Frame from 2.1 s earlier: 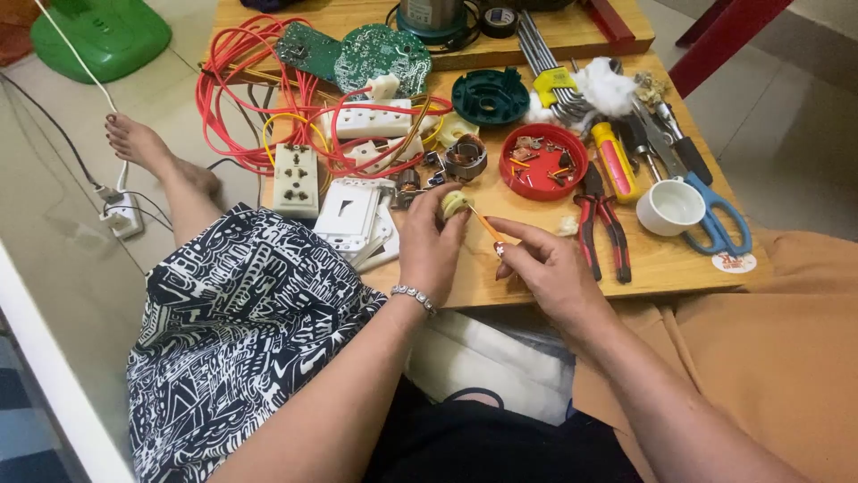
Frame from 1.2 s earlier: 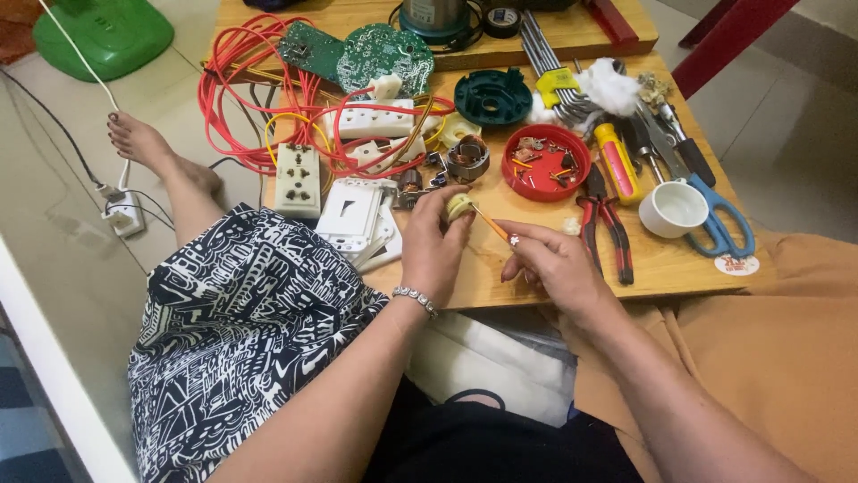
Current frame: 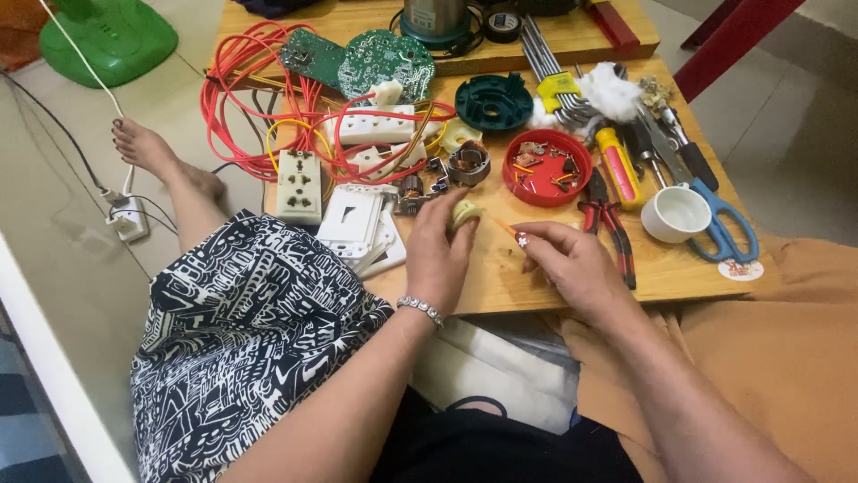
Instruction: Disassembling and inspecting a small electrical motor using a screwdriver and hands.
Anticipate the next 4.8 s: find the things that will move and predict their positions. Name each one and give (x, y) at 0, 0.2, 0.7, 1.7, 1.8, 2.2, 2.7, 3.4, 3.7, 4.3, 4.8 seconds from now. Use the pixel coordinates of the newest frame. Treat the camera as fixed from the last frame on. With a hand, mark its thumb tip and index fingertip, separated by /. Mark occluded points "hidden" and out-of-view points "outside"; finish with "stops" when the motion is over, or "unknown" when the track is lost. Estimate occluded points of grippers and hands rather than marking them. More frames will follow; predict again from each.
round cream plastic motor part: (465, 213) (460, 209) (467, 213) (493, 232) (493, 232) (491, 231) (491, 234) (471, 214) (467, 213) stops
thin orange screwdriver: (519, 239) (542, 234) (524, 245) (529, 219) (529, 219) (540, 214) (533, 220) (521, 226) (515, 235) (507, 244) (508, 245)
left hand: (474, 223)/(466, 187) (468, 215)/(455, 183) (466, 208)/(458, 183) (486, 221)/(495, 211) (485, 220)/(495, 210) (485, 220)/(493, 211) (482, 220)/(490, 210) (479, 218)/(469, 190) (477, 223)/(463, 183) (478, 224)/(468, 196) (477, 224)/(469, 196)
right hand: (527, 247)/(517, 232) (525, 249)/(530, 238) (507, 253)/(516, 245) (499, 230)/(504, 223) (500, 229)/(504, 221) (514, 225)/(518, 219) (507, 230)/(510, 225) (521, 241)/(518, 214) (523, 248)/(510, 223) (517, 258)/(501, 234) (518, 254)/(502, 233)

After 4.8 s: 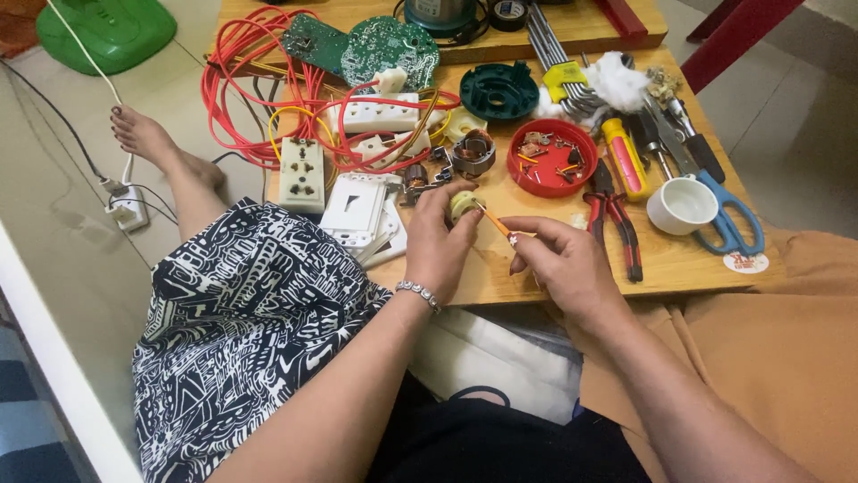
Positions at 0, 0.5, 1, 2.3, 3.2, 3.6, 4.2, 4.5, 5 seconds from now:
thin orange screwdriver: (508, 235) (506, 235) (505, 236) (509, 243) (509, 241) (509, 242) (513, 242) (520, 254) (514, 246)
right hand: (518, 244)/(502, 224) (515, 246)/(500, 223) (511, 247)/(501, 227) (504, 256)/(501, 240) (514, 238)/(495, 242) (512, 243)/(495, 239) (505, 251)/(504, 238) (513, 235)/(500, 236) (506, 248)/(504, 232)

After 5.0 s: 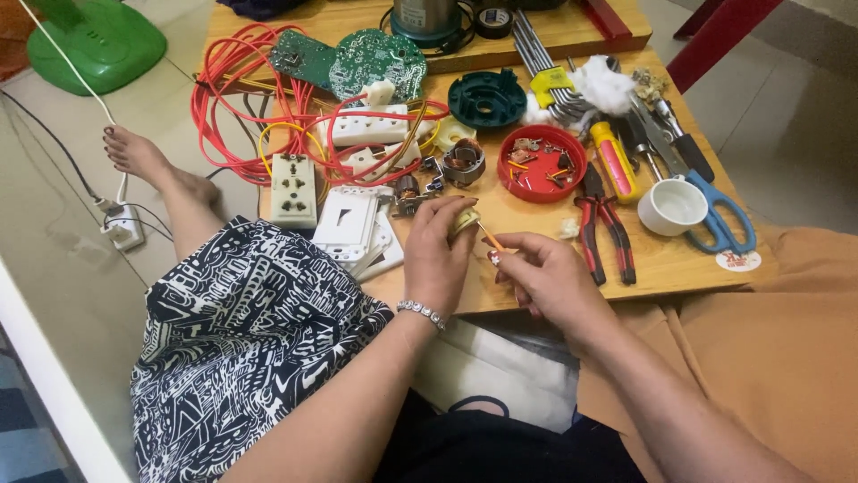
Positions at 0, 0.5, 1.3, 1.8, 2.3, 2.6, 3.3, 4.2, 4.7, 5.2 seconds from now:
round cream plastic motor part: (465, 220) (466, 221) (467, 220) (469, 222) (471, 223) (473, 226) (471, 226) (465, 224) (486, 227) (491, 229)
thin orange screwdriver: (508, 258) (516, 269) (514, 272) (514, 275) (514, 276) (520, 276) (520, 277) (528, 267) (533, 260) (537, 256)
left hand: (476, 232)/(473, 204) (476, 229)/(478, 206) (477, 229)/(477, 203) (479, 232)/(480, 207) (482, 233)/(484, 209) (485, 232)/(487, 208) (482, 234)/(484, 211) (449, 208)/(464, 197) (461, 217)/(477, 196) (477, 218)/(485, 200)
right hand: (500, 260)/(498, 243) (507, 253)/(492, 243) (501, 253)/(491, 243) (506, 255)/(494, 247) (504, 253)/(489, 250) (506, 249)/(492, 250) (502, 246)/(492, 257) (497, 229)/(495, 231) (502, 231)/(505, 228) (508, 229)/(510, 230)

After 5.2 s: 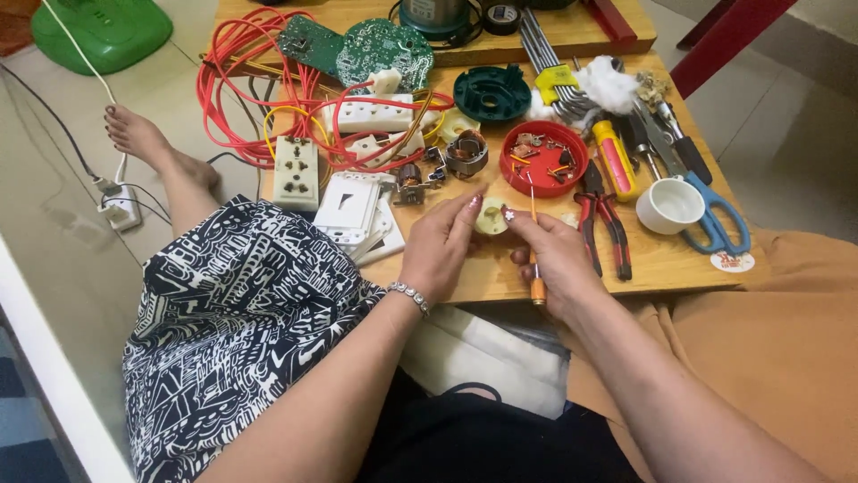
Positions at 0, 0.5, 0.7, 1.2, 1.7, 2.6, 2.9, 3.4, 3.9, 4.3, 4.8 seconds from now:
round cream plastic motor part: (491, 216) (507, 211) (508, 214) (508, 214) (510, 213) (496, 218) stops
left hand: (478, 203)/(486, 186) (503, 235)/(487, 198) (497, 229)/(491, 195) (508, 238)/(484, 189) (495, 230)/(486, 204) (510, 244)/(491, 190) (509, 243)/(489, 189) (506, 244)/(493, 190) (498, 243)/(492, 191) (496, 239)/(492, 187) (499, 246)/(491, 185)
right hand: (508, 217)/(510, 219) (522, 206)/(525, 219) (523, 206)/(526, 219) (520, 203)/(526, 214) (523, 204)/(527, 215) (515, 209)/(513, 215) (509, 213)/(508, 218) (511, 220)/(512, 222) (497, 224)/(505, 212) (500, 218)/(507, 211) (502, 225)/(504, 214)

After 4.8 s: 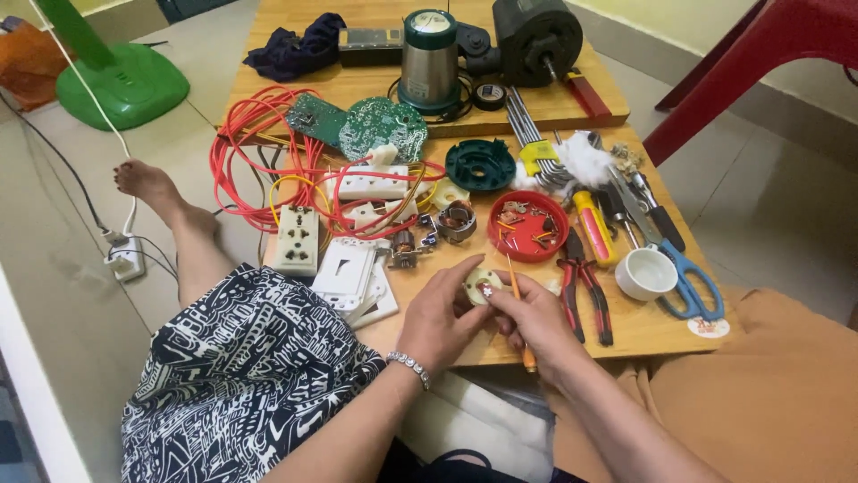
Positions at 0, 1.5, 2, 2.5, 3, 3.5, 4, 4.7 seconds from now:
round cream plastic motor part: (483, 287) (452, 268) stops
thin orange screwdriver: (520, 314) (487, 322) (487, 310) (491, 305) (503, 312) stops
left hand: (488, 314)/(480, 255) (457, 284)/(450, 245) (454, 276)/(451, 251) (457, 279)/(455, 253) stops
right hand: (490, 293)/(493, 279) (475, 311)/(477, 280) (484, 305)/(482, 282) (490, 302)/(482, 280) (495, 293)/(479, 280) (493, 299)/(484, 279) (495, 297)/(485, 277) (500, 292)/(490, 275)

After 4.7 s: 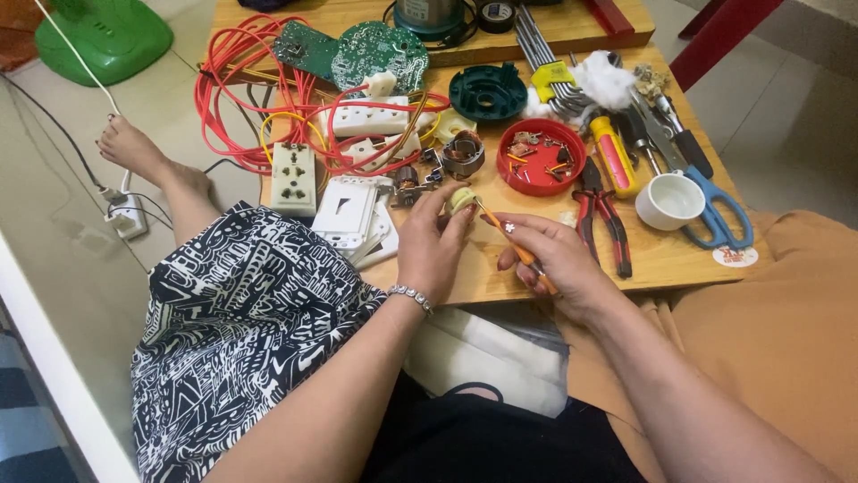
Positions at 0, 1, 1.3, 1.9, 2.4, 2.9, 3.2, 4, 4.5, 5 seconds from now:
round cream plastic motor part: (461, 201) (468, 202) (468, 201) (466, 200) (467, 199) (469, 202) (462, 196) (468, 197) (508, 231) (500, 233)
thin orange screwdriver: (516, 246) (520, 247) (525, 246) (525, 247) (523, 245) (528, 249) (528, 243) (477, 240) stops
small cotton wad: (567, 219) (567, 219) (567, 219) (567, 219) (567, 219) (567, 219) (567, 219) (566, 223) (522, 210) (505, 219)
left hand: (471, 213)/(464, 186) (475, 216)/(474, 186) (476, 216)/(474, 187) (472, 214)/(471, 187) (471, 211)/(470, 184) (473, 214)/(473, 185) (468, 205)/(464, 179) (490, 214)/(462, 169) (516, 256)/(513, 210) (517, 259)/(498, 216)
right hand: (511, 226)/(499, 211) (513, 231)/(498, 219) (513, 225)/(495, 221) (509, 222)/(490, 221) (506, 213)/(488, 218) (508, 220)/(500, 226) (509, 207)/(499, 221) (565, 232)/(573, 216) (526, 221)/(529, 205) (521, 224)/(514, 214)

